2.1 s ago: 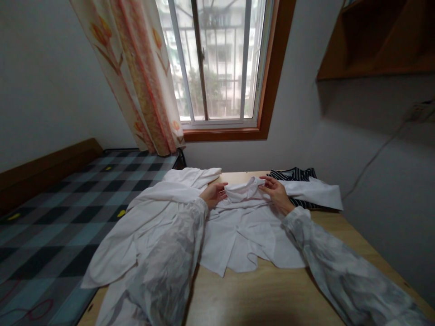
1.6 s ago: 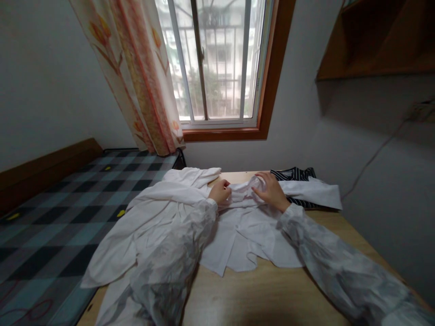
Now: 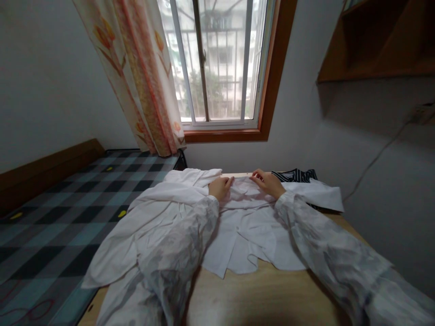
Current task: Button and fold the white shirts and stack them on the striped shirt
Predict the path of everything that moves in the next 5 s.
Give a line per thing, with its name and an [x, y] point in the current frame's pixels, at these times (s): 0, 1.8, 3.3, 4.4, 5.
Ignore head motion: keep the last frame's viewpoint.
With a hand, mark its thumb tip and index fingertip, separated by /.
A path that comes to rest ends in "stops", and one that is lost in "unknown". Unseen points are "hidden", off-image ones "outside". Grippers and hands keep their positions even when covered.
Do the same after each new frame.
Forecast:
white button-up shirt: [246, 223] [240, 220] [230, 223] [206, 218] [206, 218]
left hand: [233, 178]/[229, 188] [215, 185]/[216, 181] [209, 212]/[217, 213] [173, 189]/[178, 188] [171, 192]/[177, 191]
right hand: [251, 178]/[252, 177] [292, 191]/[296, 192] [238, 194]/[230, 177] [248, 190]/[240, 188] [245, 201]/[240, 196]

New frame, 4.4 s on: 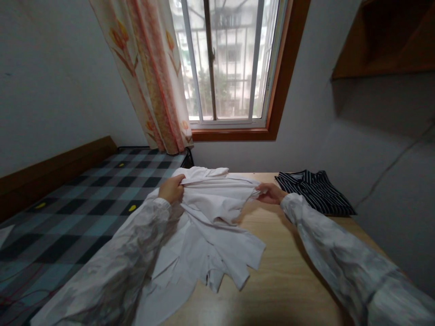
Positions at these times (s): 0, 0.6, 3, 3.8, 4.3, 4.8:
white button-up shirt: [212, 216] [212, 215] [224, 204] [225, 192] [232, 198] [241, 199]
left hand: [180, 186]/[185, 185] [179, 189]/[184, 188] [174, 188]/[179, 184] [182, 178]/[181, 180] [185, 188]/[178, 191] [216, 185]/[211, 184]
right hand: [255, 189]/[247, 187] [252, 201]/[246, 196] [286, 180]/[280, 178] [319, 163]/[320, 164] [331, 185]/[334, 182] [280, 186]/[281, 184]

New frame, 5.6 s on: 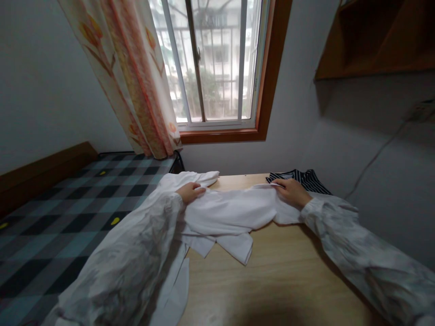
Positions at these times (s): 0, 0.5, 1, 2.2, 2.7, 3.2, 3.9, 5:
white button-up shirt: [232, 212] [234, 203] [231, 203] [235, 198] [245, 205] [253, 221] [253, 231] [237, 215]
left hand: [207, 190]/[202, 195] [214, 181]/[212, 172] [200, 216]/[205, 210] [226, 242]/[229, 235] [207, 211]/[210, 211] [214, 240]/[216, 234] [206, 217]/[204, 218] [179, 184]/[173, 181]
right hand: [274, 185]/[271, 186] [270, 175]/[272, 167] [308, 198]/[314, 195] [268, 212]/[273, 212] [293, 183]/[291, 187] [300, 231]/[300, 226] [302, 212]/[310, 219] [298, 180]/[302, 173]

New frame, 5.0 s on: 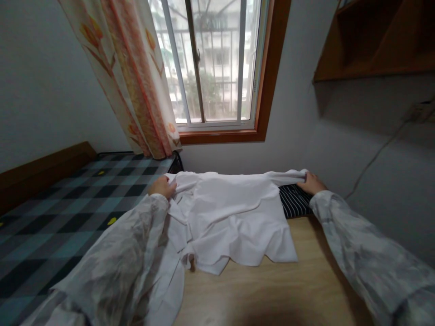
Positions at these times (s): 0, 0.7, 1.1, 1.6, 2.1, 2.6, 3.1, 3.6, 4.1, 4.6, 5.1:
white button-up shirt: [235, 216] [238, 215] [242, 225] [252, 239] [251, 243] [249, 246] [252, 248] [256, 249] [258, 251] [250, 248] [243, 242]
left hand: [176, 184]/[170, 181] [203, 220]/[198, 221] [201, 216]/[194, 217] [204, 232]/[195, 239] [205, 227]/[201, 230] [205, 233]/[203, 233] [206, 232]/[200, 232] [223, 238]/[222, 220] [234, 268]/[236, 232] [239, 233]/[237, 213] [180, 196]/[169, 191]
right hand: [297, 181]/[300, 174] [281, 215]/[284, 221] [300, 208]/[297, 208] [308, 225]/[305, 231] [314, 238]/[308, 232] [306, 237]/[315, 241] [309, 252]/[301, 242] [295, 217]/[299, 213] [291, 228]/[295, 225] [249, 215]/[247, 201] [249, 216]/[245, 202]

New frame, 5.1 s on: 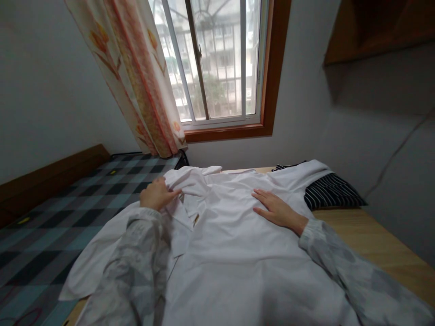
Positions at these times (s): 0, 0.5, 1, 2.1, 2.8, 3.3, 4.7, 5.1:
white button-up shirt: [248, 237] [248, 239] [248, 239] [248, 241] [247, 240] [246, 238] [239, 237] [244, 241]
right hand: [255, 209]/[250, 196] [256, 209]/[252, 196] [256, 210]/[250, 202] [266, 223]/[262, 208] [284, 203]/[284, 203] [288, 217]/[289, 216] [209, 184]/[216, 187] [254, 207]/[255, 194]

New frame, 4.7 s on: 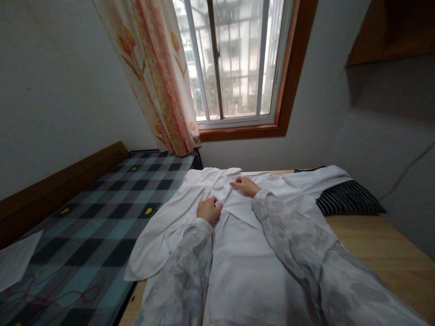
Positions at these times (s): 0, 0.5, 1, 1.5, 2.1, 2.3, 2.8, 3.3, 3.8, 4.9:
white button-up shirt: [262, 234] [266, 237] [266, 230] [261, 231] [261, 224] [262, 223] [259, 222] [265, 222] stops
left hand: [221, 204]/[219, 207] [230, 187]/[224, 190] [225, 174]/[223, 178] [230, 176]/[225, 179] [226, 170]/[227, 170] [229, 167]/[227, 169] [229, 168]/[223, 161] [258, 210]/[254, 195] [256, 214]/[254, 199] [251, 200]/[248, 197]
right hand: [231, 184]/[237, 187] [276, 207]/[276, 195] [293, 210]/[293, 194] [286, 213]/[282, 201] [301, 176]/[303, 170] [304, 173]/[303, 171] [325, 168]/[335, 167] [346, 166]/[345, 165] [291, 195]/[282, 189] [278, 227]/[267, 228]

